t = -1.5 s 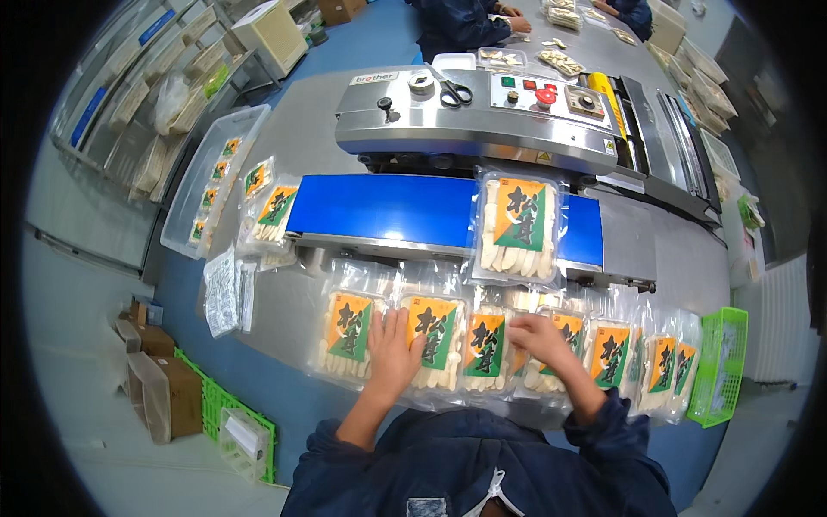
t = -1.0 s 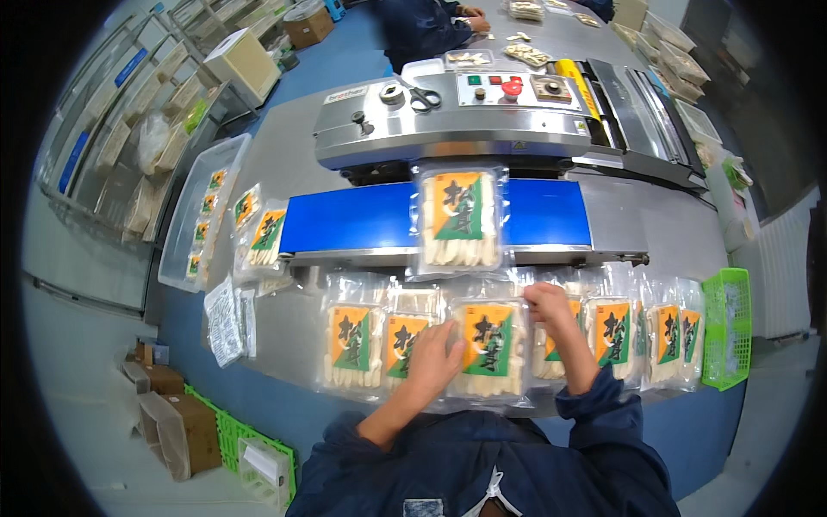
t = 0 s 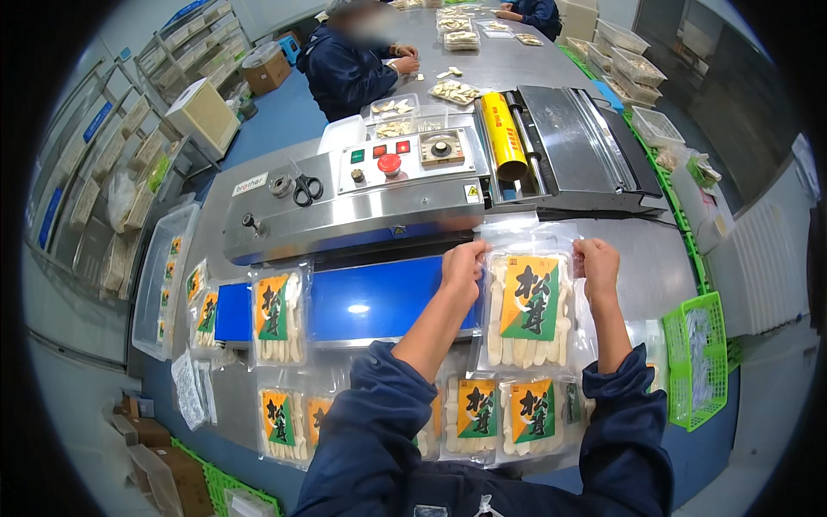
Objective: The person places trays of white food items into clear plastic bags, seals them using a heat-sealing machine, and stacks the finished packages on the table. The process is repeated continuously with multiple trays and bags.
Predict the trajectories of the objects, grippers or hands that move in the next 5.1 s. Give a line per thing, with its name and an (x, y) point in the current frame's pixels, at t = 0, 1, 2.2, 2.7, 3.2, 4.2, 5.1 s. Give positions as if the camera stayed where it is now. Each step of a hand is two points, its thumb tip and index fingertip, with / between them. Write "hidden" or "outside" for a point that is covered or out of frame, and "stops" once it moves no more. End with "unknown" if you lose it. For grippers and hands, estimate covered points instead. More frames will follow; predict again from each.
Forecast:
bagged mushroom tray with orange-green label: (530, 304) (468, 295) (199, 316) stops
bagged mushroom tray with orange-green label: (279, 420) (279, 420) (271, 429) (424, 392) (522, 337) (497, 294) (423, 297)
left hand: (482, 240)/(488, 249) (355, 324)/(354, 315) (219, 390)/(222, 395) (379, 310)/(384, 321) (478, 261)/(482, 273) (446, 235)/(447, 238) (395, 415)/(396, 407)
right hand: (579, 243)/(576, 251) (499, 232)/(500, 240) (439, 381)/(438, 381) (485, 318)/(480, 324) (575, 271)/(570, 280) (542, 233)/(543, 243) (474, 245)/(472, 243)

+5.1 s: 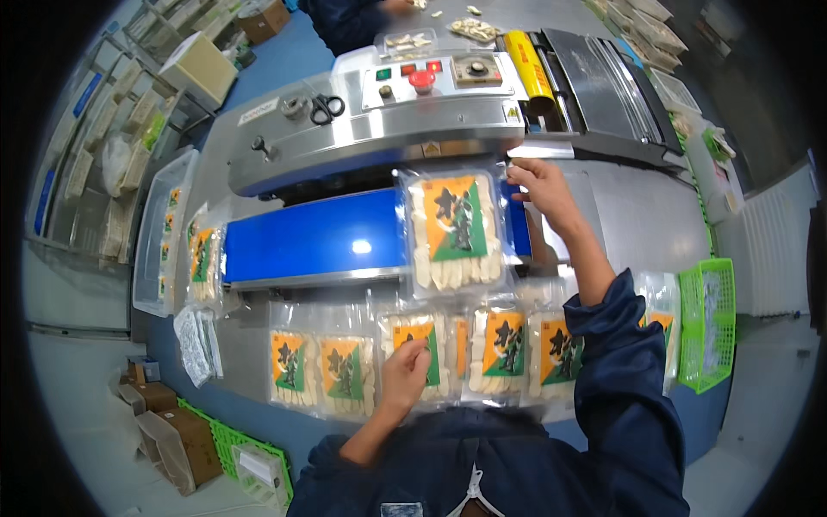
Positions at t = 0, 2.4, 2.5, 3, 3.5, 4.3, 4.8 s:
bagged mushroom tray with orange-green label: (455, 226) (250, 253) (250, 253) (250, 253) (250, 253) (201, 248) hidden
bagged mushroom tray with orange-green label: hidden (533, 218) (530, 219) (475, 224) (223, 241) stops
left hand: (424, 355)/(423, 345) (463, 167)/(466, 171) (457, 170)/(461, 173) (310, 325)/(311, 320) (228, 305)/(253, 309) (184, 288)/(192, 281) (257, 321)/(259, 313)
right hand: (515, 171)/(511, 170) (560, 166)/(560, 175) (557, 165)/(558, 175) (528, 166)/(526, 170) (594, 284)/(592, 292) (555, 356)/(549, 358) (654, 298)/(658, 301)

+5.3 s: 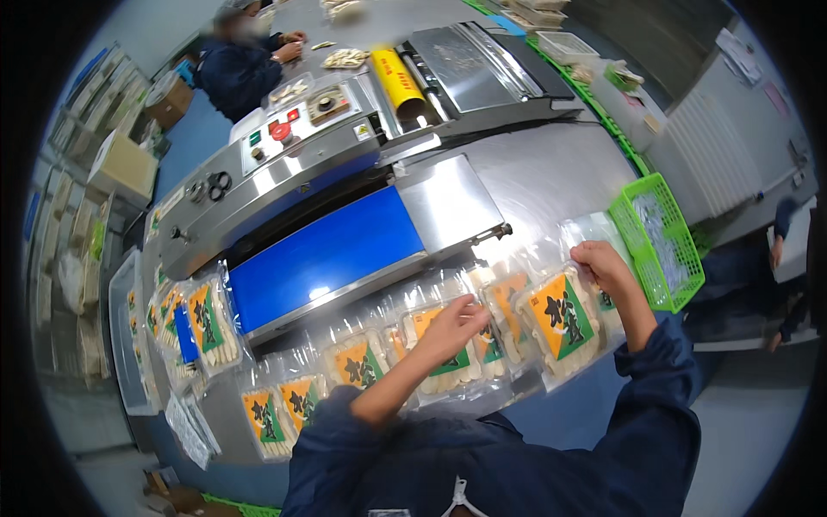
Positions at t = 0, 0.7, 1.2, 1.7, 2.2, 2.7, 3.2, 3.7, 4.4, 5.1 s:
bagged mushroom tray with orange-green label: (563, 321) (465, 237) (440, 218) (408, 231) (372, 242) (266, 293) stops
bagged mushroom tray with orange-green label: (605, 295) (605, 295) (605, 295) (605, 295) (605, 295) (598, 289) (597, 283) (464, 258) (427, 184) (363, 206)
left hand: (477, 312)/(474, 302) (400, 195)/(406, 200) (380, 179)/(379, 184) (333, 203)/(337, 203) (352, 343)/(351, 336) (410, 356)/(411, 352) (478, 309)/(473, 296) (430, 226)/(442, 228) (395, 176)/(399, 179) (318, 231)/(319, 226)
right hand: (572, 251)/(577, 261) (498, 168)/(502, 178) (469, 153)/(470, 160) (427, 162)/(430, 170) (393, 176)/(394, 184) (608, 237)/(611, 243) (607, 218)/(611, 228) (513, 166)/(514, 177) (485, 151)/(489, 160) (422, 161)/(427, 170)

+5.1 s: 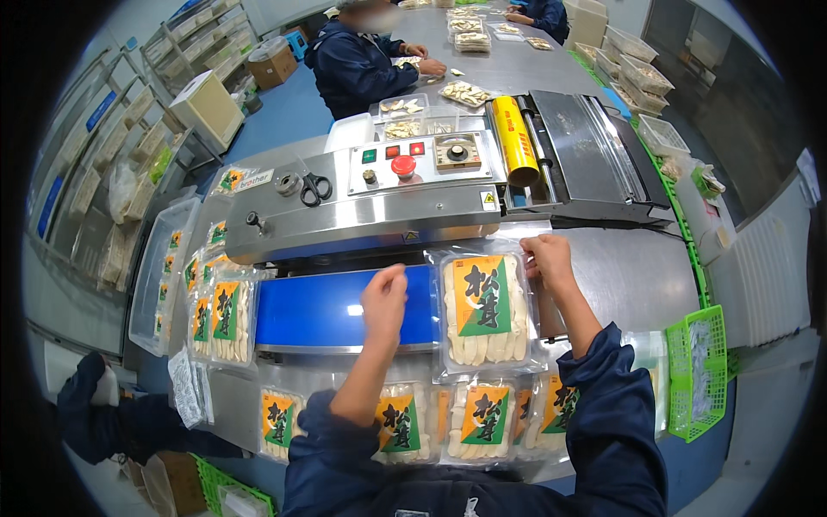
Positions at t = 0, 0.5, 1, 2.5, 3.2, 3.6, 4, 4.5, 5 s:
bagged mushroom tray with orange-green label: (229, 314) (229, 314) (203, 312) hidden hidden hidden hidden hidden hidden
bagged mushroom tray with orange-green label: (483, 301) (439, 302) (198, 318) stops
bagged mushroom tray with orange-green label: hidden hidden hidden (558, 421) (540, 304) (503, 304) (463, 309) (257, 339) (257, 339)
bagged mushroom tray with orange-green label: hidden hidden hidden (481, 420) (481, 420) (481, 420) (481, 420) (481, 420) (492, 438)
left hand: (403, 277)/(404, 270) (279, 391)/(283, 386) (197, 347)/(199, 345) (504, 323)/(509, 326) (482, 245)/(486, 251) (451, 248)/(450, 253) (373, 340)/(373, 334) (445, 433)/(442, 415) (463, 415)/(454, 391)
right hand: (525, 241)/(526, 250) (501, 242)/(497, 243) (587, 372)/(581, 381) (594, 320)/(590, 332) (574, 246)/(575, 254) (541, 242)/(542, 251) (510, 241)/(511, 249) (533, 350)/(535, 360) (539, 386)/(538, 393)

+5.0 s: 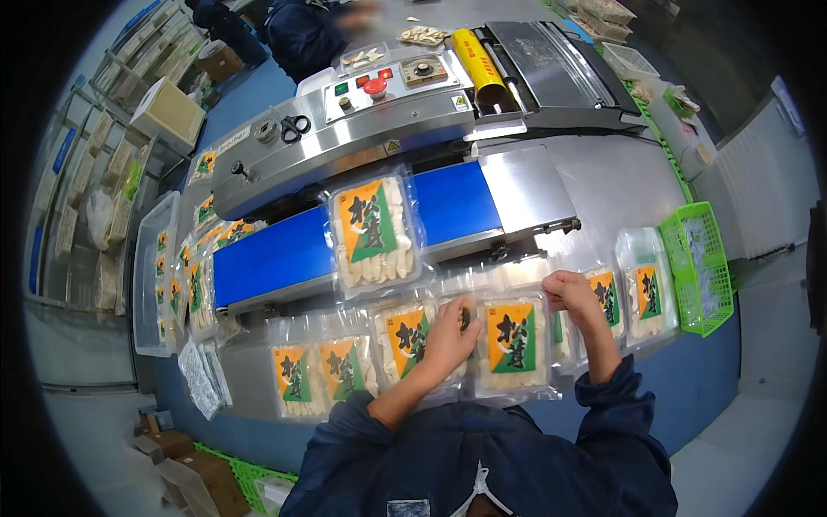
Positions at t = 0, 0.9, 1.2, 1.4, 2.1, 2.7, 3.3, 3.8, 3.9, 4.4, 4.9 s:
bagged mushroom tray with orange-green label: (512, 343) (532, 209) (509, 209) (496, 210) (432, 220) (303, 254) stops
bagged mushroom tray with orange-green label: (647, 295) (647, 295) (647, 295) (647, 295) (647, 295) (639, 298) (652, 294) (550, 252) (544, 235) (538, 176) (493, 175)
left hand: (478, 321)/(464, 300) (477, 151)/(481, 157) (457, 154)/(457, 157) (443, 156)/(442, 159) (419, 329)/(418, 321) (482, 340)/(486, 333) (517, 315)/(515, 305) (484, 207)/(490, 215) (479, 191)/(482, 196) (478, 150)/(478, 154) (433, 159)/(428, 161)
right hand: (546, 282)/(547, 290) (569, 145)/(570, 153) (544, 144)/(544, 152) (528, 143)/(530, 150) (482, 157)/(479, 156) (651, 263)/(653, 269) (660, 236)/(661, 248) (572, 185)/(574, 200) (572, 177)/(575, 192) (564, 142)/(568, 153) (518, 141)/(521, 153)

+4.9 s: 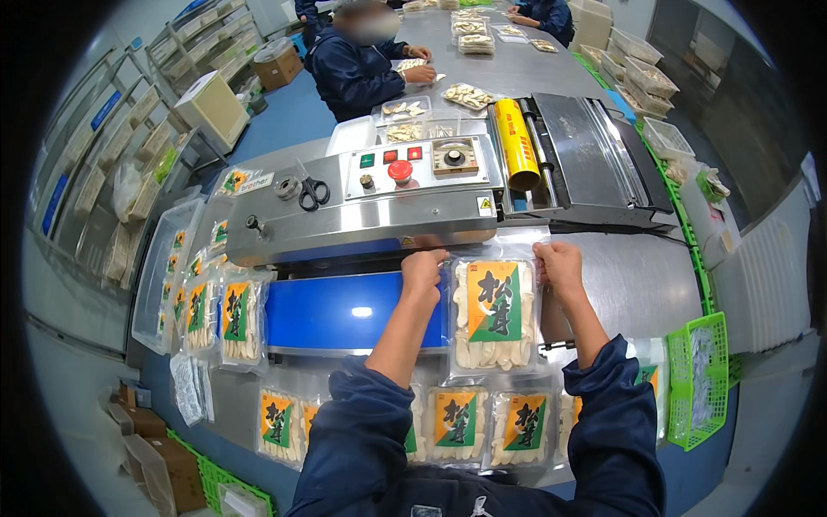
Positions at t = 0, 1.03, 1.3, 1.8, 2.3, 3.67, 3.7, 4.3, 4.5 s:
bagged mushroom tray with orange-green label: (239, 317) (239, 317) (184, 341) (203, 321) (203, 321) hidden hidden hidden hidden
bagged mushroom tray with orange-green label: (495, 308) (206, 332) stops
bagged mushroom tray with orange-green label: (523, 425) (523, 425) (523, 425) (456, 422) (476, 439) (489, 314) (486, 314) (413, 328) (413, 328)
left hand: (446, 251)/(441, 254) (211, 346)/(218, 344) (173, 338)/(175, 335) (297, 400)/(299, 392) (436, 375)/(446, 377) (425, 259)/(426, 256) (418, 262)/(419, 257) (397, 420)/(401, 412) (435, 432)/(438, 426)
right hand: (537, 245)/(538, 258) (573, 350)/(569, 351) (523, 410)/(520, 411) (430, 372)/(434, 378) (528, 361)/(524, 372) (533, 247)/(532, 256) (530, 247)/(529, 257) (509, 269)/(509, 258) (611, 339)/(607, 341)

